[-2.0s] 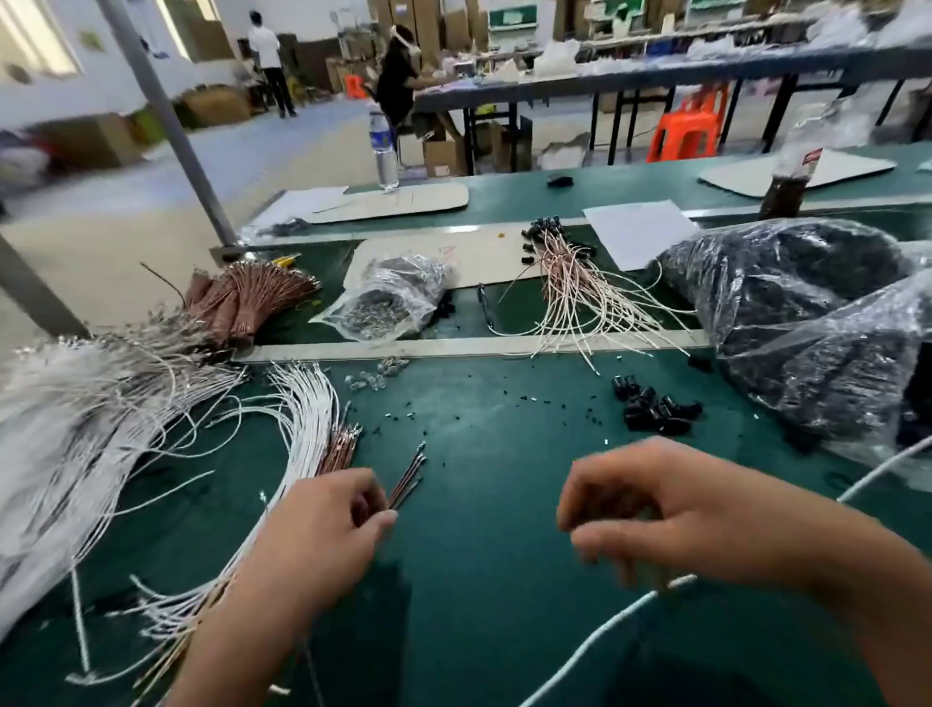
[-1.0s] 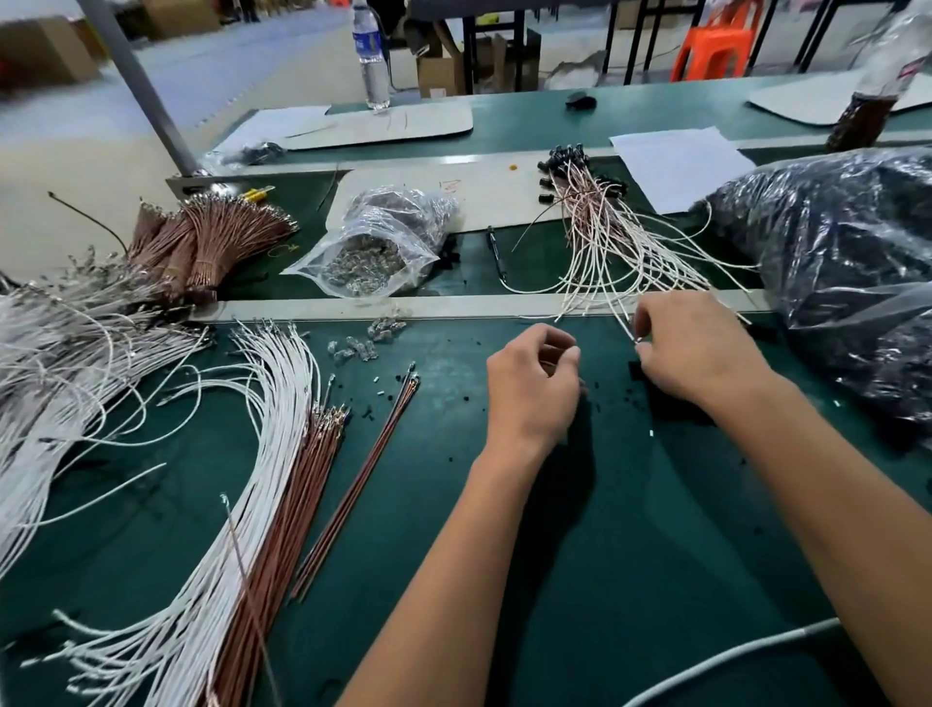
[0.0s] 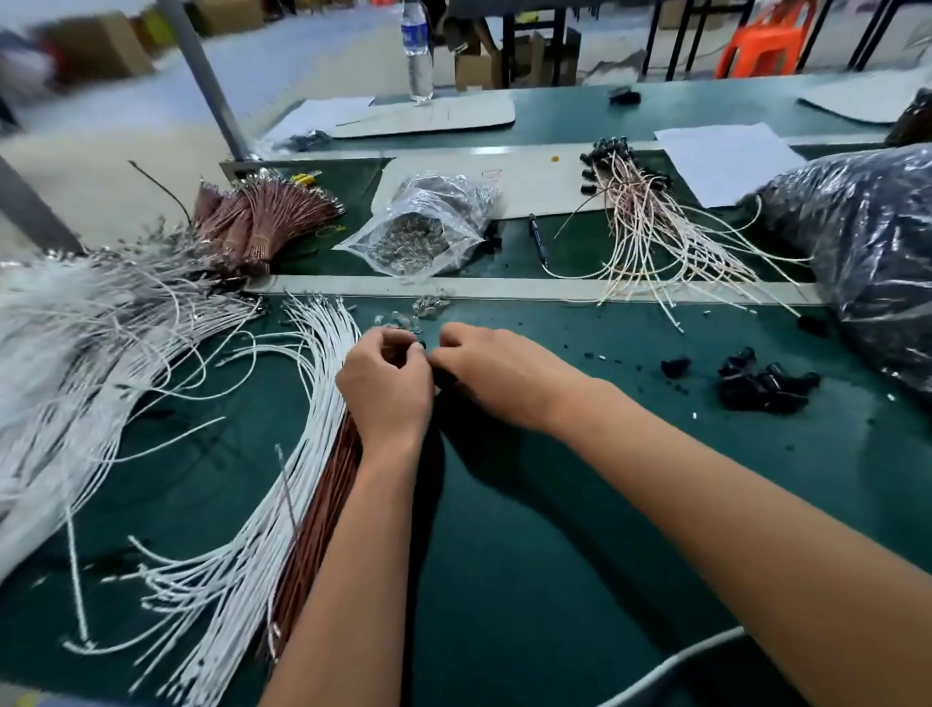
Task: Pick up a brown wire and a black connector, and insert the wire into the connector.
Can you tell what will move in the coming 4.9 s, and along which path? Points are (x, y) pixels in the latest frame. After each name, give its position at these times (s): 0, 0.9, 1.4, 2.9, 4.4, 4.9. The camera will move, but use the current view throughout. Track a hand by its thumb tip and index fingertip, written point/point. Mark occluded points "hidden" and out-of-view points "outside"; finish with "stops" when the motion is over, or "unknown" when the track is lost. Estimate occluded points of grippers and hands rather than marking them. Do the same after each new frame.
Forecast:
small black connector: (418, 346) (488, 309) (528, 287) (591, 315) hidden (582, 329)
brown wire: hidden (561, 281) (539, 354) (687, 298) (626, 288) (525, 270)
left hand: (412, 346)/(415, 339) (518, 308)/(542, 310) (518, 298)/(530, 280) (580, 324)/(576, 314) (612, 350)/(602, 322) (582, 317)/(584, 312)
right hand: (449, 373)/(437, 368) (655, 338)/(648, 323) (539, 374)/(550, 390) (609, 313)/(607, 310) (600, 308)/(580, 289) (588, 322)/(581, 328)

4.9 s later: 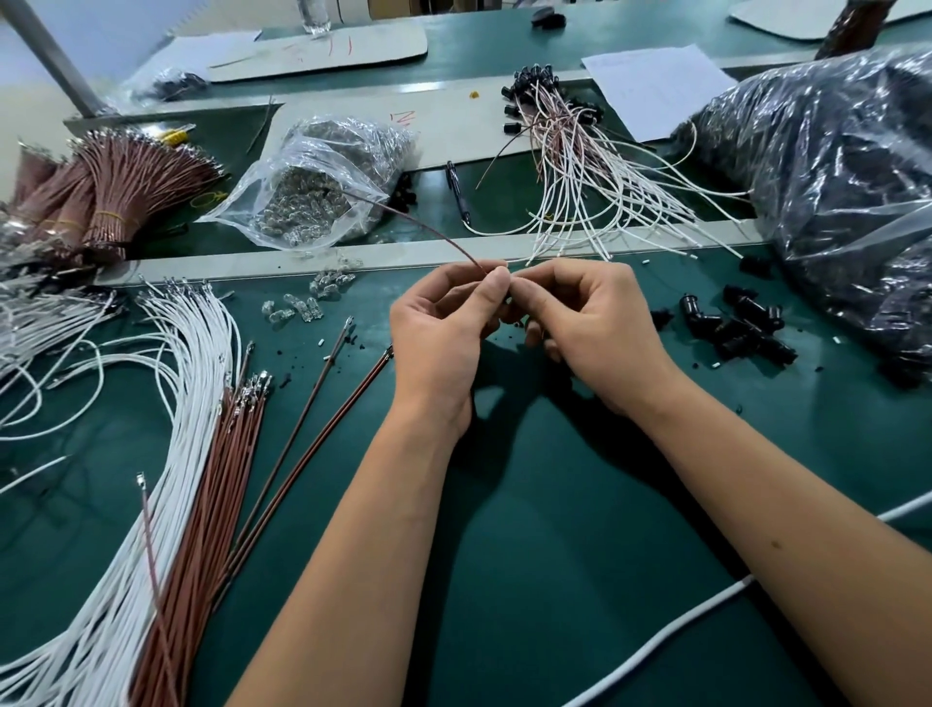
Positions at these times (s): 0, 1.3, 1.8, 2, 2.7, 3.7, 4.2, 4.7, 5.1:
small black connector: (505, 296) (486, 282) (502, 272) (496, 276) (502, 278) (486, 265) stops
brown wire: (430, 229) (524, 399) (535, 385) (537, 381) (539, 380) (537, 395) (543, 399) (553, 408) (554, 407)
left hand: (504, 281)/(505, 276) (481, 271)/(472, 263) (505, 306)/(496, 284) (476, 285)/(497, 283) (498, 292)/(492, 287) (484, 280)/(479, 269) (490, 286)/(485, 270) (478, 284)/(489, 266) (500, 293)/(489, 270)
right hand: (512, 287)/(506, 295) (489, 330)/(497, 349) (501, 318)/(508, 336) (507, 317)/(509, 337) (504, 318)/(508, 338) (495, 338)/(506, 354) (497, 330)/(505, 344) (499, 320)/(499, 337) (500, 321)/(507, 339)

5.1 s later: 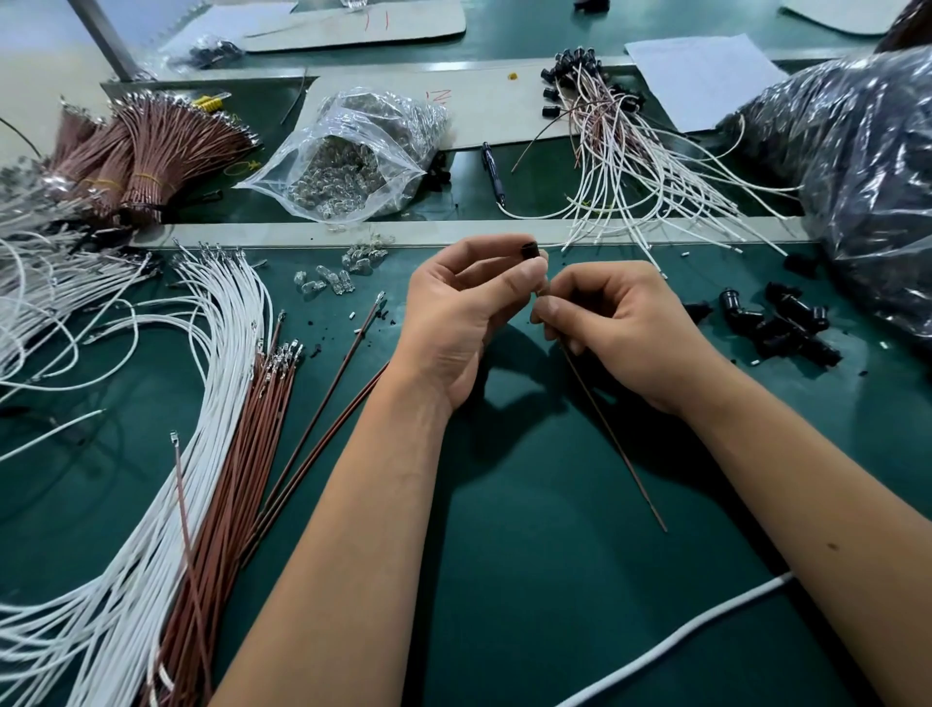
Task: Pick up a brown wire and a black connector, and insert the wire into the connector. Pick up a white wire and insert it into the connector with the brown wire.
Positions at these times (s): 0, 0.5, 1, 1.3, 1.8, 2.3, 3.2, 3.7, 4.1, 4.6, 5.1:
small black connector: (530, 252) (551, 267) (551, 270) (539, 259) (224, 282) (56, 316) (163, 287) (352, 291) (436, 261) (558, 258) (538, 263)
brown wire: (587, 394) (590, 386) (591, 390) (591, 389) (346, 407) (210, 445) (240, 459) (281, 459) (396, 437) (509, 416) (506, 401)
white wire: hidden hidden hidden hidden hidden hidden (175, 229) (446, 154) (592, 223) (587, 164) (655, 131)
white wire: hidden hidden hidden hidden hidden hidden hidden (384, 254) (289, 399) stops
left hand: (540, 274)/(530, 250) (557, 301)/(534, 248) (561, 303)/(536, 257) (549, 296)/(528, 249) (257, 294)/(233, 290) (102, 310)/(76, 325) (200, 302)/(177, 296) (370, 326)/(350, 305) (448, 288)/(435, 271) (570, 281)/(562, 269) (553, 290)/(541, 260)
right hand: (535, 304)/(542, 322) (542, 288)/(547, 294) (536, 292)/(556, 312) (530, 306)/(550, 322) (287, 276)/(326, 297) (135, 401)/(196, 388) (186, 266)/(228, 286) (460, 102)/(441, 138) (610, 160)/(599, 173) (565, 292)/(570, 322) (609, 231)/(624, 239)

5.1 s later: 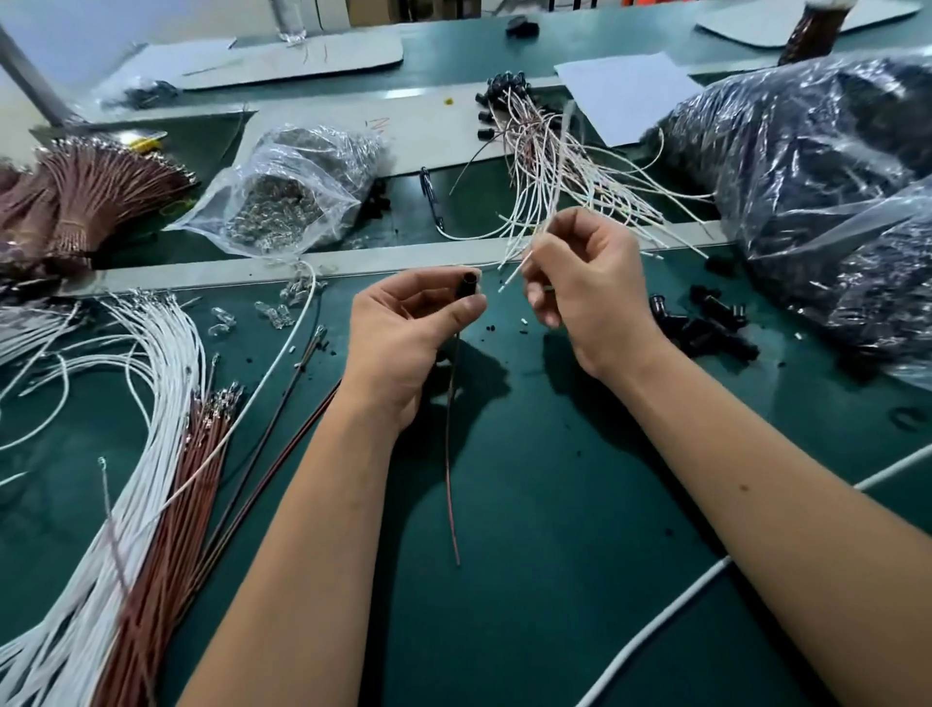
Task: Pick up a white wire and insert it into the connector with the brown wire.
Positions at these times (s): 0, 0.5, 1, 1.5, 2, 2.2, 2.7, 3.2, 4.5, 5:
small black connector: (467, 284) (474, 293) (478, 296) (484, 301) (484, 295) (489, 297) (496, 299) (446, 267) (434, 265) (435, 267)
brown wire: (449, 423) (446, 413) (440, 421) (419, 435) (428, 445) (432, 449) (443, 460) (489, 422) (441, 424) (447, 424)
white wire: (562, 153) (641, 143) (647, 154) (637, 152) (643, 188) (649, 180) (605, 237) (480, 185) (503, 429) (507, 464)
left hand: (485, 310)/(471, 282) (489, 316)/(480, 284) (488, 321)/(482, 289) (485, 327)/(485, 297) (485, 317)/(484, 294) (494, 319)/(490, 298) (508, 325)/(495, 305) (465, 283)/(451, 269) (445, 278)/(438, 269) (452, 288)/(439, 266)
right hand: (533, 248)/(546, 256) (547, 228)/(554, 243) (539, 239)/(543, 254) (526, 257)/(535, 268) (501, 284)/(509, 288) (521, 247)/(513, 275) (513, 245)/(489, 271) (471, 282)/(484, 310) (451, 364)/(468, 389) (458, 388)/(474, 411)

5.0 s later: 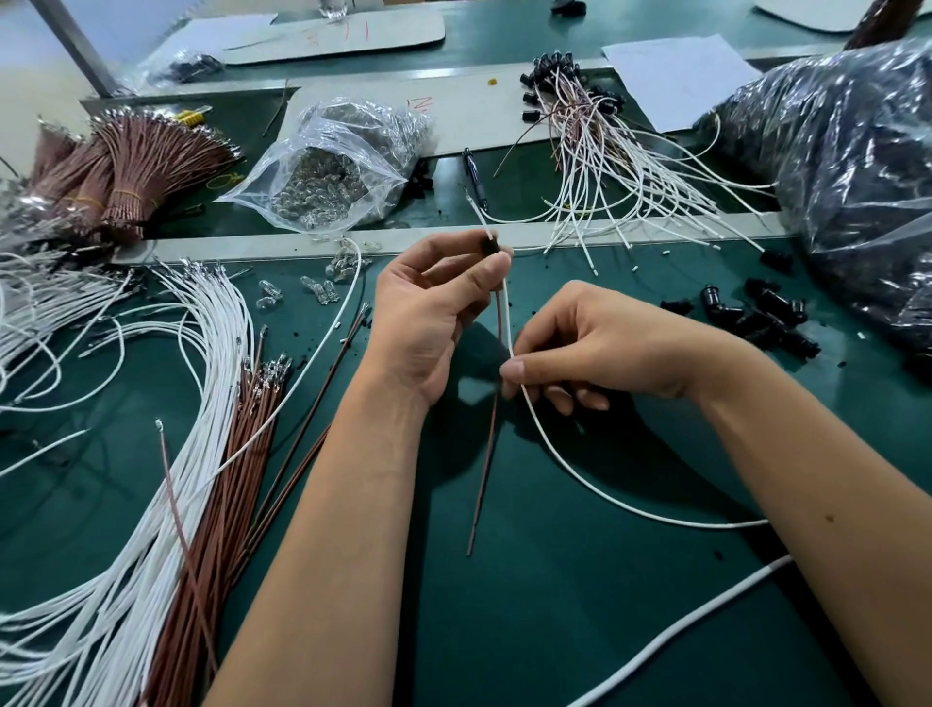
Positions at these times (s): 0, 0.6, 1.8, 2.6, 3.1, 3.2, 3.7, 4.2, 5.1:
small black connector: (491, 246) (520, 266) (521, 256) (525, 262) (531, 261) (532, 261) (531, 266) (522, 270) (275, 269)
brown wire: (494, 405) (486, 392) (486, 384) (490, 382) (494, 383) (493, 383) (490, 385) (501, 393) (432, 395)
white wire: (553, 449) (567, 457) (626, 426) (722, 308) (723, 307) (720, 308) (710, 303) (688, 301) (451, 330)
left hand: (507, 269)/(494, 246) (532, 297)/(521, 262) (535, 290)/(527, 247) (537, 297)/(526, 260) (540, 299)/(531, 261) (542, 298)/(533, 260) (540, 300)/(529, 257) (531, 300)/(518, 279) (277, 265)/(283, 271)
right hand: (505, 370)/(520, 394) (518, 296)/(523, 307) (538, 275)/(529, 288) (536, 265)/(521, 261) (542, 264)/(525, 266) (545, 268)/(529, 272) (520, 284)/(520, 289) (514, 316)/(519, 322) (317, 263)/(327, 279)

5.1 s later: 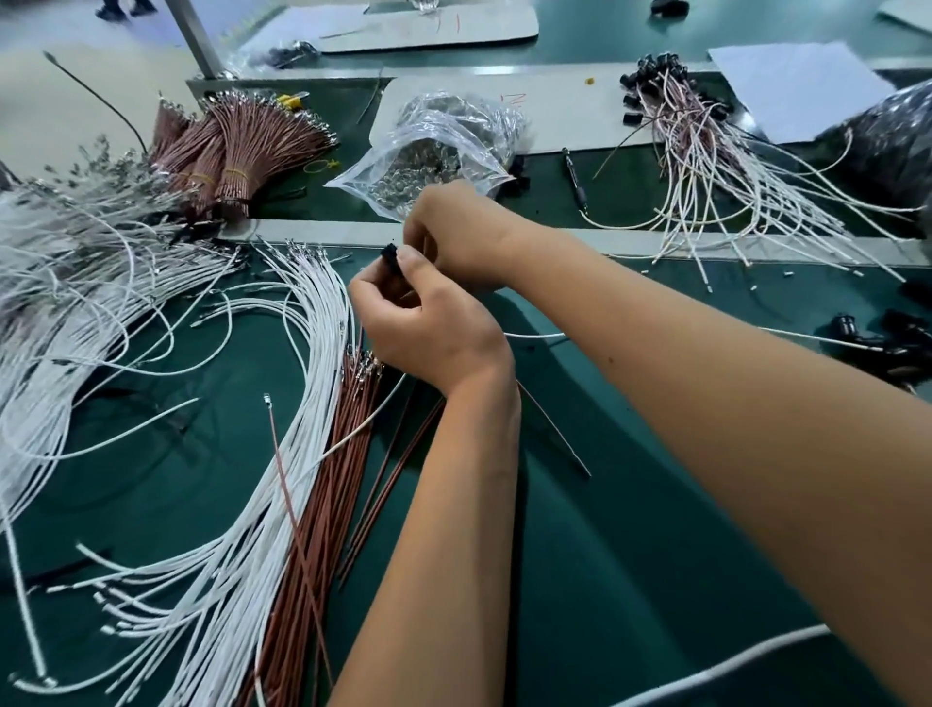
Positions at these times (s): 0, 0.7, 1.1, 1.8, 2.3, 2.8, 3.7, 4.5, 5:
small black connector: (392, 258) (655, 290) (648, 298) (652, 309) (658, 311) (664, 315) (654, 270) (656, 280) (649, 297)
brown wire: (533, 401) outside outside hidden hidden hidden hidden hidden hidden
white wire: (561, 335) (750, 391) (728, 388) (737, 398) (746, 407) (757, 405) (923, 369) (912, 364) (890, 359)
small clear plastic insert: hidden (690, 278) (674, 293) (677, 310) (680, 309) (687, 313) (701, 269) (684, 281) (675, 293)
left hand: (395, 255)/(399, 261) (653, 312)/(659, 282) (637, 314)/(660, 287) (648, 326)/(648, 302) (658, 327)/(652, 308) (662, 337)/(659, 314) (662, 303)/(653, 268) (656, 313)/(657, 283) (649, 320)/(650, 299)
right hand: (423, 255)/(429, 271) (697, 283)/(697, 269) (684, 294)/(679, 290) (675, 306)/(684, 310) (679, 305)/(687, 310) (687, 308)/(695, 313) (733, 264)/(722, 257) (711, 275)/(698, 275) (689, 299)/(687, 301)

